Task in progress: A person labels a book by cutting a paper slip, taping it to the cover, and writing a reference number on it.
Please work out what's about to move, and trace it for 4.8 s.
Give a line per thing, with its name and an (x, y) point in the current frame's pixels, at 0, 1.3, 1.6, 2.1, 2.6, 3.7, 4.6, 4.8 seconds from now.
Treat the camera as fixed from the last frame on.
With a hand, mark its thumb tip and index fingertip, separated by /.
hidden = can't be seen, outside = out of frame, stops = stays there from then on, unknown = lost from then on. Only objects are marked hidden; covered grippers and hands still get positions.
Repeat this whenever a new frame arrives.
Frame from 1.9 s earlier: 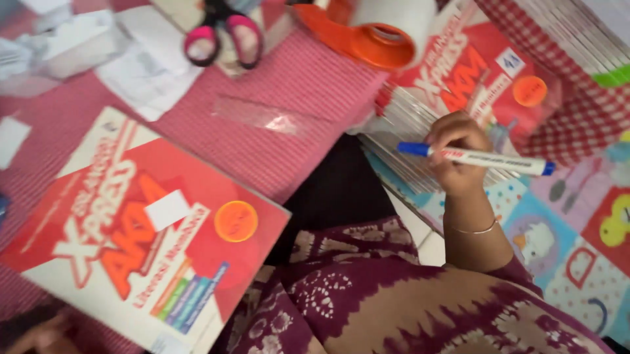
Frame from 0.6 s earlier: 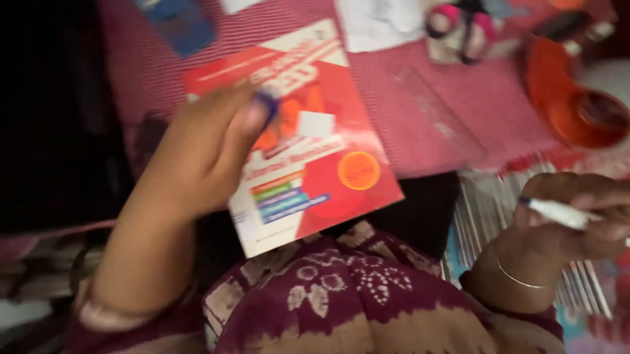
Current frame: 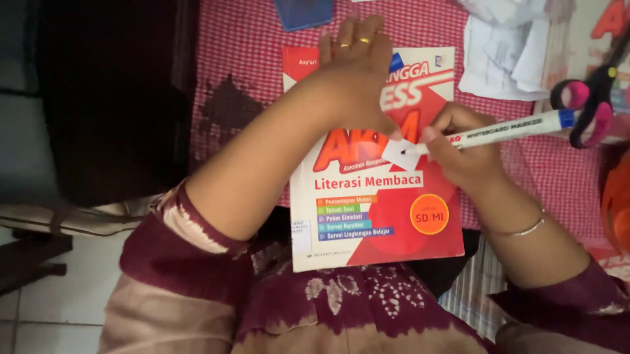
red and white AKM workbook: (374, 162) (369, 148) stops
white whiteboard marker: (492, 133) (487, 148) (487, 148) (490, 150) (483, 144) (487, 144) (486, 136) (486, 137)
left hand: (395, 137)/(383, 31) (389, 147)/(382, 53) (390, 146)/(383, 52) (389, 147)/(382, 49) (390, 145)/(383, 54) (390, 145)/(384, 48) stops
right hand: (426, 127)/(439, 142) (421, 137)/(433, 148) (420, 138)/(431, 147) (428, 139)/(437, 153) (419, 131)/(431, 136) (425, 127)/(436, 139) (421, 125)/(439, 134) (418, 125)/(435, 136)

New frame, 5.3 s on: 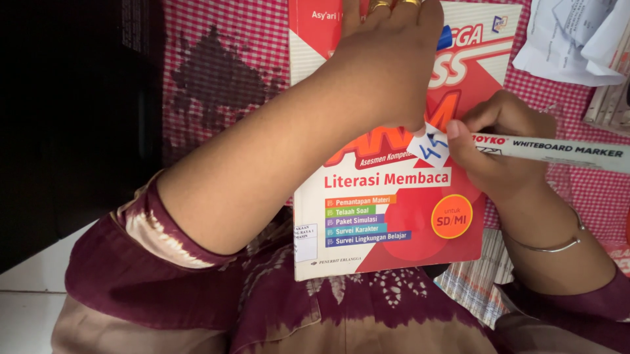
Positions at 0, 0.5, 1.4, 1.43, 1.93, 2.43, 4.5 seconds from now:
white whiteboard marker: (541, 149) (540, 153) (546, 146) (546, 147) (545, 147) (567, 132) hidden
small white paper slip label: (430, 146) (430, 146) (431, 146) (431, 146) (431, 147) (448, 151) (448, 151)
left hand: (418, 138)/(427, 10) (417, 139)/(428, 9) (417, 138)/(428, 13) (417, 138)/(428, 13) (418, 138)/(429, 10) (440, 123)/outside (451, 13)/outside
right hand: (452, 121)/(470, 135) (453, 127)/(474, 146) (462, 120)/(477, 137) (461, 120)/(476, 139) (459, 119)/(475, 134) (505, 107)/(520, 115) unknown

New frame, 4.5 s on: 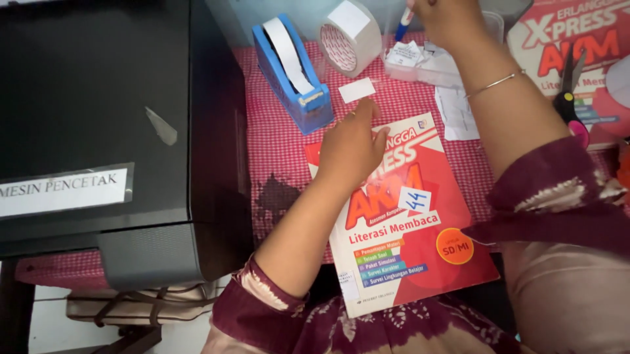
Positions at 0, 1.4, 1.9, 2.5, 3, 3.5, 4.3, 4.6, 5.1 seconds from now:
red and white AKM workbook: (402, 214) (402, 214) (394, 203) (405, 194) stops
small white paper slip label: (414, 200) (414, 200) (414, 200) (414, 200) (414, 200) (414, 200) (423, 188) (429, 177) (391, 255)
orange packing tape dispenser: (624, 169) (624, 169) (624, 169) (530, 261) (487, 250) (492, 238) (464, 216) (469, 213) (470, 215)
left hand: (383, 131)/(373, 119) (395, 127)/(392, 128) (386, 270)/(384, 225) (450, 301)/(451, 256) (437, 304)/(415, 269) (394, 277)/(380, 287) (364, 254)/(368, 256) (364, 249)/(370, 250) (364, 253)/(377, 246)

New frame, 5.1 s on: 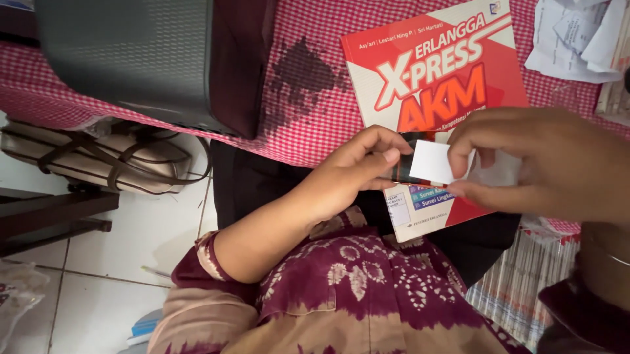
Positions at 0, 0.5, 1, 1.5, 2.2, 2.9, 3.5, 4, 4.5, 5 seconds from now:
small white paper slip label: (433, 162) (412, 148) (411, 119) (419, 161) (414, 163) (413, 165) (413, 159) (415, 158) (461, 174) (512, 200)
orange packing tape dispenser: (482, 167) (468, 170) (466, 168) (470, 166) (472, 163) (476, 172) (496, 175) (493, 163) (495, 155) (486, 170)
left hand: (396, 155)/(408, 154) (392, 165)/(401, 156) (395, 166)/(403, 157) (389, 164)/(396, 162) (390, 164)/(402, 154) (389, 165)/(375, 174) (383, 152)/(364, 159) (390, 150)/(373, 156) (432, 166)/(456, 159) (478, 191)/(472, 214)
right hand: (460, 197)/(463, 182) (452, 181)/(415, 160) (455, 159)/(422, 126) (438, 166)/(425, 158) (429, 169)/(414, 162) (480, 166)/(509, 151) (550, 184)/(552, 194) (570, 178)/(561, 191) (583, 177)/(559, 174) (590, 205)/(571, 192)

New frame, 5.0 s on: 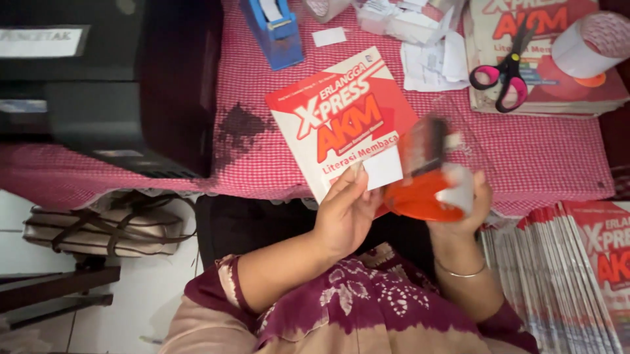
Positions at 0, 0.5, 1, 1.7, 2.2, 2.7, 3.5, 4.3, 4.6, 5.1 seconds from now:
small white paper slip label: (382, 168) (351, 157) (356, 168) (407, 168) (418, 113) (409, 117) stops
orange packing tape dispenser: (433, 177) (571, 141) (556, 137) stops
left hand: (366, 171)/(369, 190) (330, 157)/(329, 159) (340, 166)/(337, 144) (372, 165)/(363, 127) (402, 96)/(398, 98) (392, 100)/(391, 102) (393, 104)/(390, 106) (392, 101)/(390, 104) (392, 102)/(389, 103) (385, 98)/(380, 91)
right hand: (487, 174)/(470, 168) (585, 155)/(560, 133) unknown

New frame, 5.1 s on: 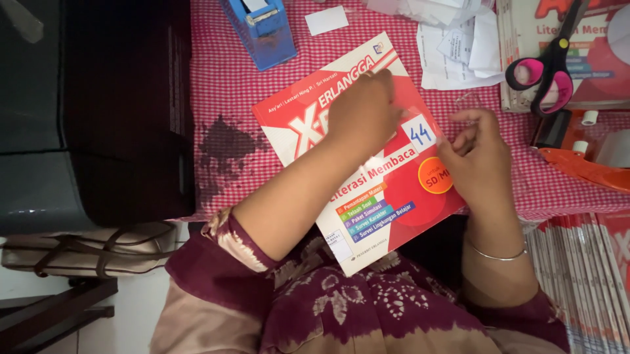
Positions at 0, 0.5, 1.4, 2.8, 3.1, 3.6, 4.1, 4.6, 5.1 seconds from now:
left hand: (397, 110)/(389, 100) (403, 124)/(390, 106) (412, 126)/(389, 110) (412, 125)/(397, 105) (404, 124)/(407, 91) (403, 124)/(406, 88) (409, 123)/(403, 85) (407, 125)/(402, 85) (437, 169)/(426, 107)
right hand: (443, 143)/(457, 120) (446, 123)/(426, 100) (435, 99)/(421, 107) (424, 105)/(434, 111) (429, 106)/(424, 102) (423, 107)/(423, 99) (412, 111)/(434, 93) (423, 101)/(435, 96) (444, 140)/(454, 112)

